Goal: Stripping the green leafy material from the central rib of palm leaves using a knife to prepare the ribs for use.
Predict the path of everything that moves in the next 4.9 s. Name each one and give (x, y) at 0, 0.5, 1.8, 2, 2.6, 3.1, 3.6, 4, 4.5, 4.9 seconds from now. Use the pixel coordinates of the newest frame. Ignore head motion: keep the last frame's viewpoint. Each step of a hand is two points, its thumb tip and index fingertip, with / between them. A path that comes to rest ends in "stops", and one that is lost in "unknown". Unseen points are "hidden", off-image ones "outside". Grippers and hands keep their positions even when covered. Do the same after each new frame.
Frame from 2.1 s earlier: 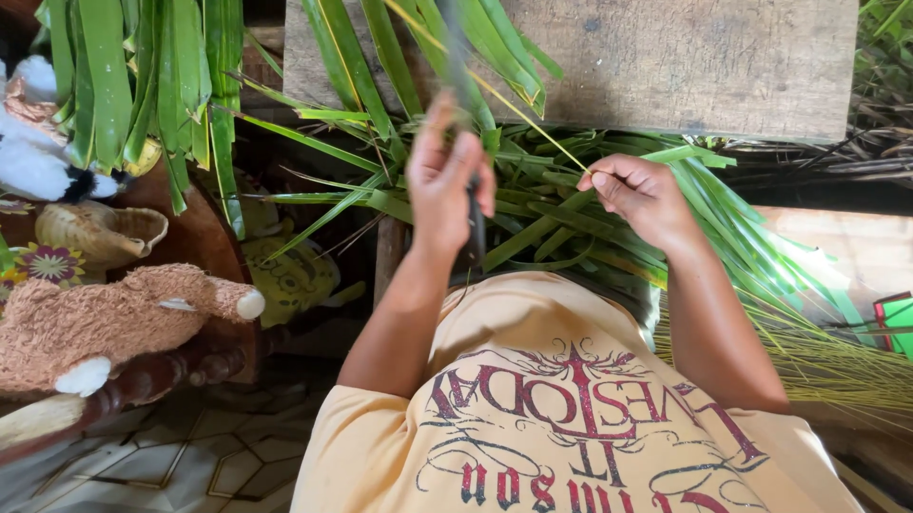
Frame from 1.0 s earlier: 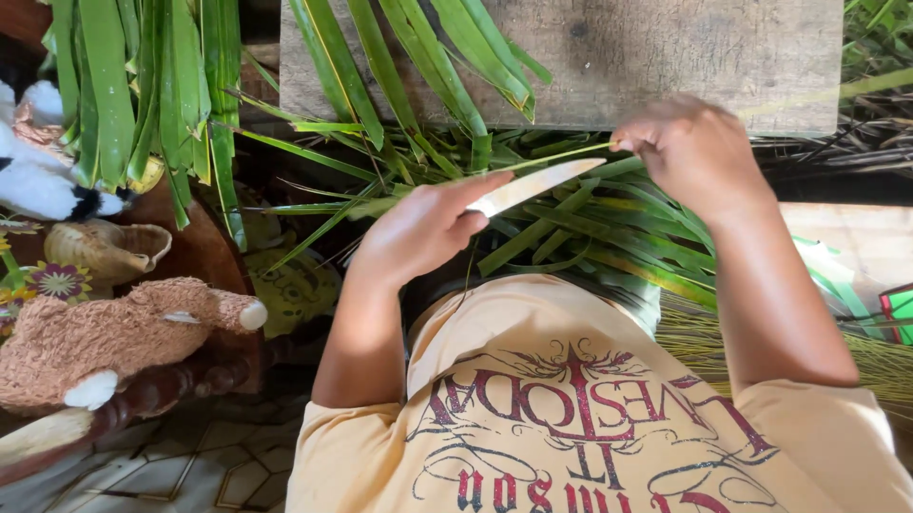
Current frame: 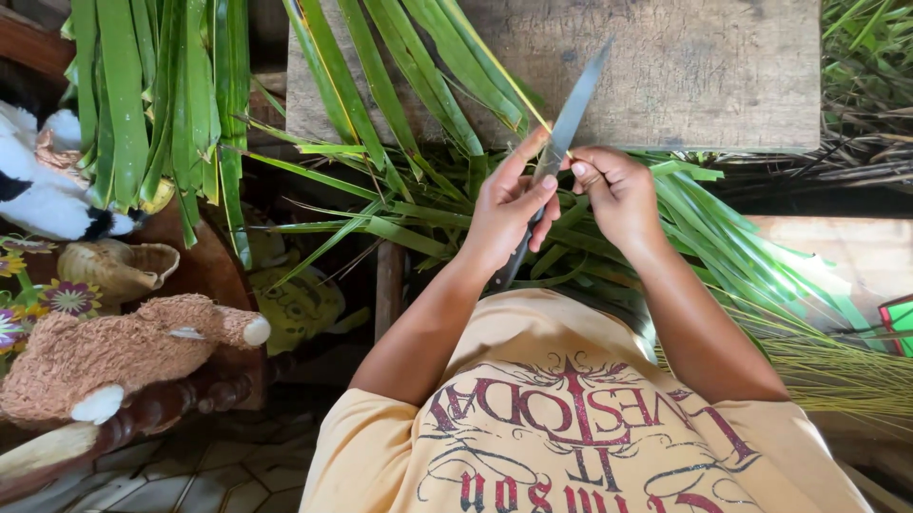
black-handled knife: (549, 162) (531, 153) (533, 172) (508, 155) (553, 186) (477, 156) (551, 192) (528, 172) (498, 158) (554, 197)
thin yellow-green palm rib: (499, 68) (477, 91) (502, 135) (524, 155) (519, 140) (532, 170) (568, 174) (561, 178) (556, 189) (543, 156)
left hand: (554, 183)/(546, 127) (532, 177)/(523, 129) (537, 190)/(525, 146) (511, 172)/(500, 135) (555, 204)/(546, 158) (485, 168)/(456, 132) (554, 206)/(539, 154) (528, 187)/(519, 144) (504, 170)/(490, 128) (558, 213)/(549, 165)
right hand: (571, 161)/(562, 157) (590, 189)/(577, 185) (569, 197)/(568, 181) (577, 192)/(572, 188) (565, 182)/(558, 183) (587, 198)/(576, 199) (589, 193)/(578, 194) (582, 192)/(572, 193) (578, 206)/(570, 202) (565, 179)/(559, 177)

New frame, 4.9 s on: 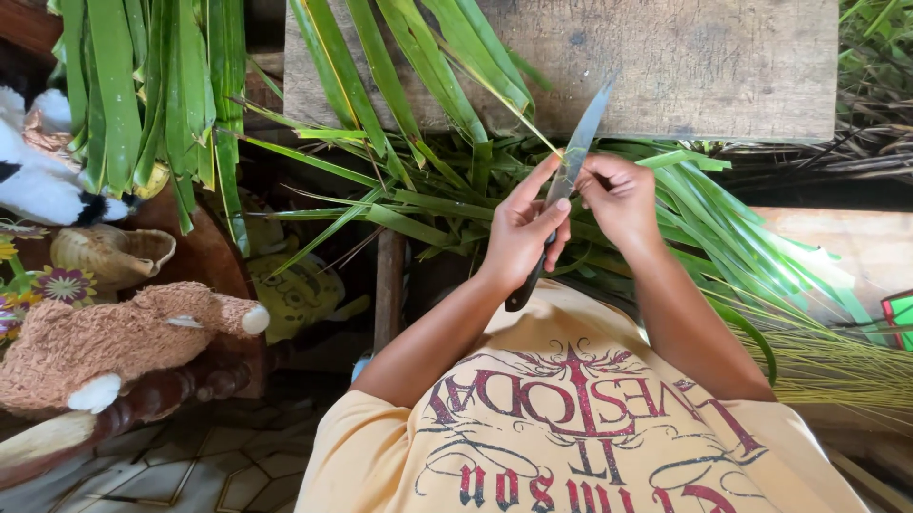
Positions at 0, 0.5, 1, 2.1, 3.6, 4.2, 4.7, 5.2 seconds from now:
black-handled knife: (561, 188) (507, 152) (448, 135) (530, 167) (703, 311) (686, 328) (688, 319) (654, 278)
thin yellow-green palm rib: (549, 145) (553, 171) (593, 170) (563, 168) hidden (815, 377) hidden hidden
left hand: (564, 205)/(556, 155) (513, 164)/(493, 125) (451, 140)/(417, 105) (531, 181)/(521, 138) (697, 331)/(699, 324) (688, 339)/(696, 324) (687, 327)/(695, 311) (649, 292)/(677, 269)
right hand: (571, 170)/(565, 168) (570, 183)/(561, 178) (616, 185)/(609, 181) (585, 181)/(580, 177) unknown

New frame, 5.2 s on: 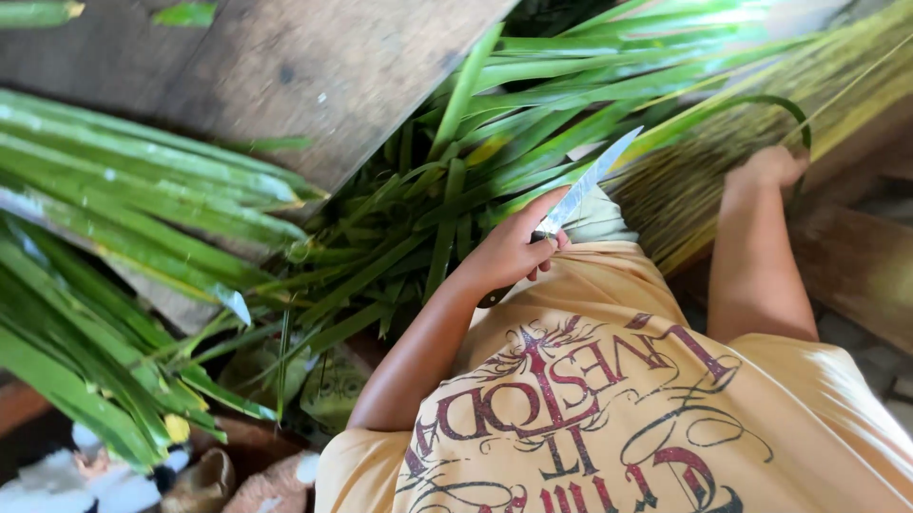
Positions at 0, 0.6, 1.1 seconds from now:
black-handled knife: (551, 225) (362, 255) (335, 298)
pile of stripped green leaf scraps: (428, 207) (407, 208) (374, 212)
left hand: (552, 246)/(568, 194) (381, 286)/(349, 247) (357, 330)/(323, 297)
right hand: (774, 160)/(769, 158) (445, 298)/(409, 274) (380, 230)/(353, 266)

